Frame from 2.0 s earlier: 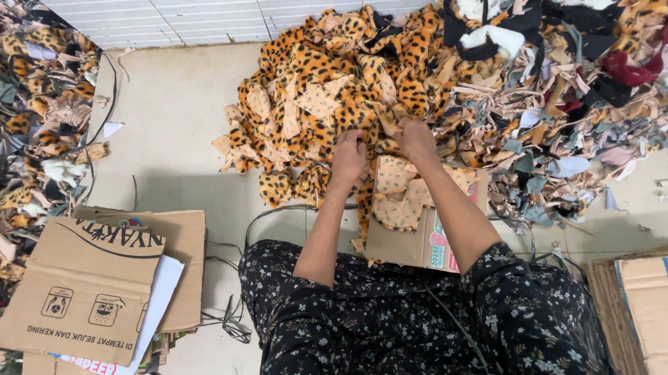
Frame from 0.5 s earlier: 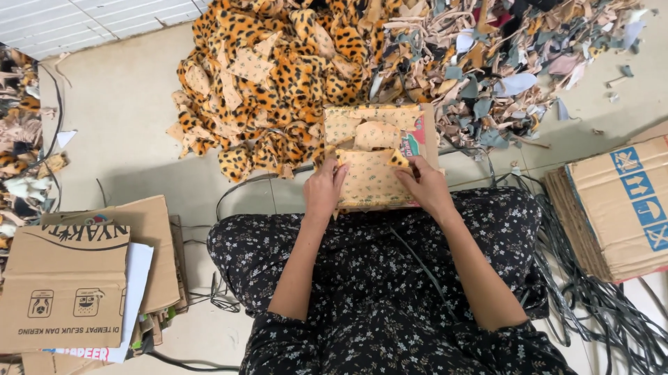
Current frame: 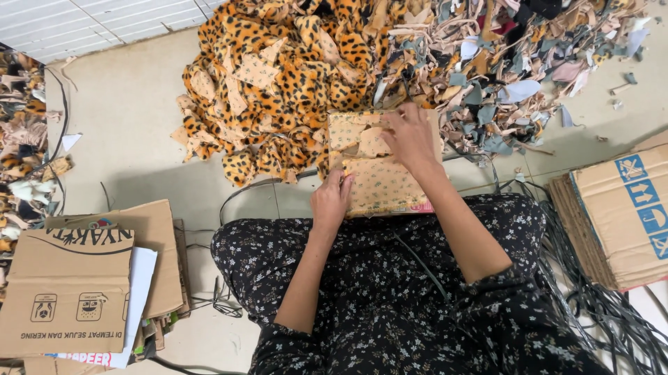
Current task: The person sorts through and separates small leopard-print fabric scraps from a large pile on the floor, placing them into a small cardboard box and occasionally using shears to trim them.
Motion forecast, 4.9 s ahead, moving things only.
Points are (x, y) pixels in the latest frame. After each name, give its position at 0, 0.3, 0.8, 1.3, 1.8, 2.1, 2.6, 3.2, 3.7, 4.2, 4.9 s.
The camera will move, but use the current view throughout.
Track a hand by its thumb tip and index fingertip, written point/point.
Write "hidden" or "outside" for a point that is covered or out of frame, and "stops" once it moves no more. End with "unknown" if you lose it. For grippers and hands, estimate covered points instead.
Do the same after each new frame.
small rounded leopard-print scrap: (374, 142) (362, 141) (332, 84) (346, 96) stops
oblong leopard-print scrap: hidden hidden hidden hidden hidden (317, 95) (310, 80) (368, 100) (380, 146) stops
left hand: (354, 178)/(343, 182) (352, 176)/(342, 181) (344, 170)/(339, 167) (342, 176)/(333, 162) (342, 138)/(337, 130) (324, 114)/(320, 110) (295, 85)/(310, 87) (364, 95)/(356, 103) (360, 144)/(353, 139) (351, 142)/(347, 139) (316, 145)/(307, 135)
right hand: (383, 134)/(386, 119) (366, 130)/(370, 127) (350, 81)/(350, 87) (404, 179)/(415, 169) (386, 91)/(378, 86) (323, 93)/(318, 88) (317, 82)/(319, 77) (369, 122)/(375, 98) (401, 143)/(402, 133) (414, 140)/(419, 136) (428, 137)/(430, 127)

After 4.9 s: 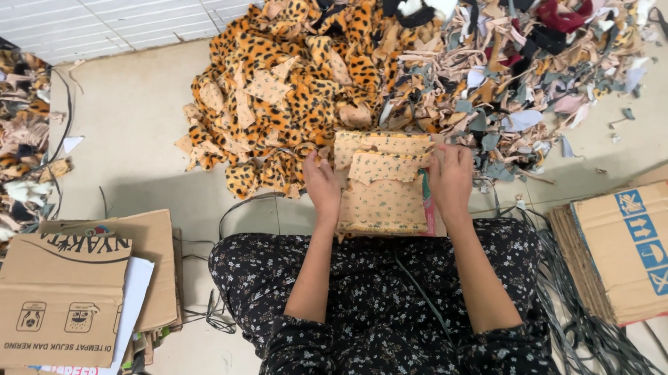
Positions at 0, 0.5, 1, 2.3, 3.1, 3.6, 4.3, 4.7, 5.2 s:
oblong leopard-print scrap: (387, 167) (383, 166) (386, 167) (371, 160) stops
narrow leopard-print strip: hidden hidden hidden (256, 122) (284, 136) (412, 156) (437, 161) (435, 156) (432, 160)
left hand: (324, 161)/(315, 151) (323, 166)/(330, 154) (322, 165)/(329, 155) (244, 114)/(234, 109) (277, 123)/(278, 120) (414, 139)/(411, 119) (449, 139)/(460, 127) (446, 127)/(460, 121) (434, 133)/(445, 125)
right hand: (436, 159)/(439, 149) (351, 190)/(350, 191) (355, 189)/(355, 189) (266, 134)/(255, 127) (301, 131)/(290, 129) (425, 169)/(429, 168) (443, 175)/(447, 172) (435, 174)/(437, 170) (451, 148)/(452, 142)

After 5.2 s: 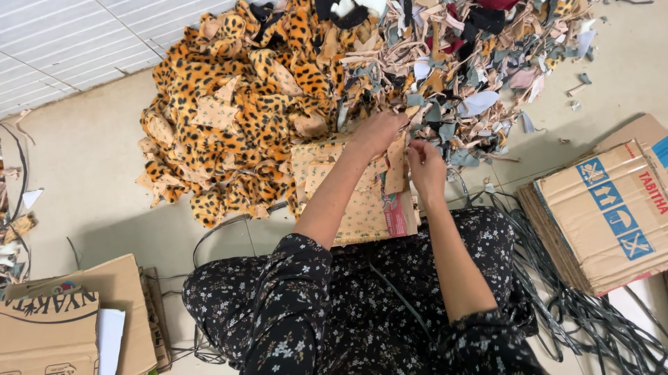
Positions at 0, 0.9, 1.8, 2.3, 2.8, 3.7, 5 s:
narrow leopard-print strip: (396, 164) (375, 158) (390, 156) stops
small tapered leopard-print scrap: hidden hidden (131, 206) (146, 218) (369, 213) (410, 223) (416, 227)
left hand: (394, 135)/(403, 126) (369, 138)/(367, 129) (226, 174)/(223, 177) (258, 172)/(253, 170) (391, 171)/(391, 163) (386, 164)/(383, 175) (397, 191)/(388, 175)
right hand: (410, 150)/(412, 144) (381, 144)/(376, 135) (241, 165)/(253, 162) (270, 169)/(272, 151) (403, 205)/(412, 202) (396, 221)/(410, 216) (404, 208)/(409, 204)

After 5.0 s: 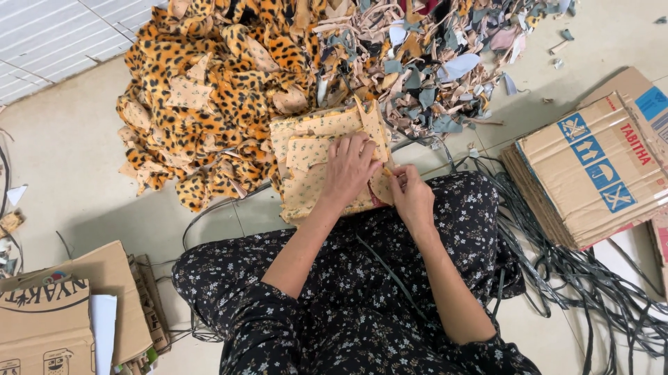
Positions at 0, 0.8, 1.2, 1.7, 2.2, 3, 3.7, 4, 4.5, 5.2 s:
small tapered leopard-print scrap: (382, 183) (366, 160) (373, 180) stops
ragged leopard-print scrap: hidden hidden (244, 166) (248, 163) (232, 135) (216, 134) (222, 135) (207, 122) (229, 140) (321, 128)
left hand: (381, 163)/(371, 147) (291, 160)/(289, 156) (263, 176)/(246, 180) (250, 162)/(246, 167) (216, 148)/(207, 136) (207, 132)/(224, 129) (222, 142)/(229, 144) (195, 137)/(209, 136) (218, 146)/(224, 136) (330, 124)/(339, 125)
right hand: (389, 180)/(394, 176) (365, 172)/(364, 166) (276, 168)/(272, 169) (273, 170)/(269, 171) (242, 151)/(245, 138) (215, 136)/(212, 132) (228, 133)/(225, 128) (211, 106)/(204, 104) (226, 142)/(236, 132) (345, 124)/(327, 103)

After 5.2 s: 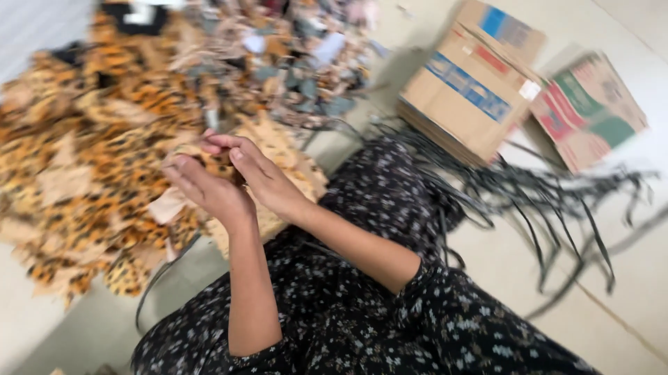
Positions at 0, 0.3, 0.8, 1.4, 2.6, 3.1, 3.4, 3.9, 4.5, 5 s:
ragged leopard-print scrap: (217, 164) (341, 150) (434, 174) (429, 175) (354, 161) (351, 151) (351, 150) (304, 160) (276, 201) (250, 190)
black-handled shears: hidden hidden hidden hidden hidden hidden (380, 145) (323, 136) (347, 138) (308, 193)
left hand: (226, 156)/(238, 152) (330, 131)/(340, 132) (436, 162)/(440, 168) (432, 164)/(434, 169) (342, 143)/(353, 151) (346, 137)/(350, 137) (347, 138)/(353, 141) (301, 150)/(304, 148) (270, 174)/(272, 160) (252, 181)/(252, 149)
right hand: (233, 152)/(209, 139) (362, 150)/(350, 151) (487, 207)/(496, 196) (475, 210)/(485, 205) (386, 152)/(388, 129) (449, 186)/(449, 175) (381, 153)/(380, 128) (324, 162)/(319, 126) (336, 148)/(347, 124) (312, 211)/(302, 204)

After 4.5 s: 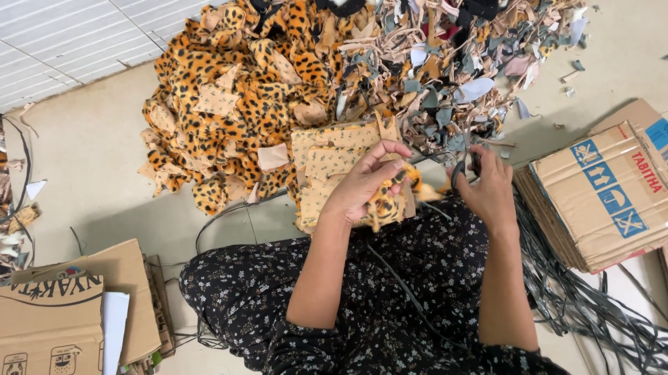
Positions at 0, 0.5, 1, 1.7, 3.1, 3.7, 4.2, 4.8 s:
ragged leopard-print scrap: (392, 192) (377, 171) (376, 181) (367, 171) (304, 149) (311, 154) (339, 158) (330, 150)
black-handled shears: (466, 165) (417, 198) (405, 188) (407, 174) hidden hidden hidden hidden
left hand: (401, 165)/(408, 153) (385, 165)/(397, 137) (388, 184)/(403, 157) (371, 166)/(382, 136) (306, 124)/(316, 114) (277, 123)/(291, 104) (321, 134)/(307, 105) (308, 157)/(304, 157)
right hand: (450, 169)/(471, 152) (420, 216)/(402, 204) (405, 199)/(389, 194) (400, 189)/(389, 179) (319, 134)/(318, 132) (346, 93)/(335, 88) (354, 151)/(350, 154) (350, 135)/(339, 124)

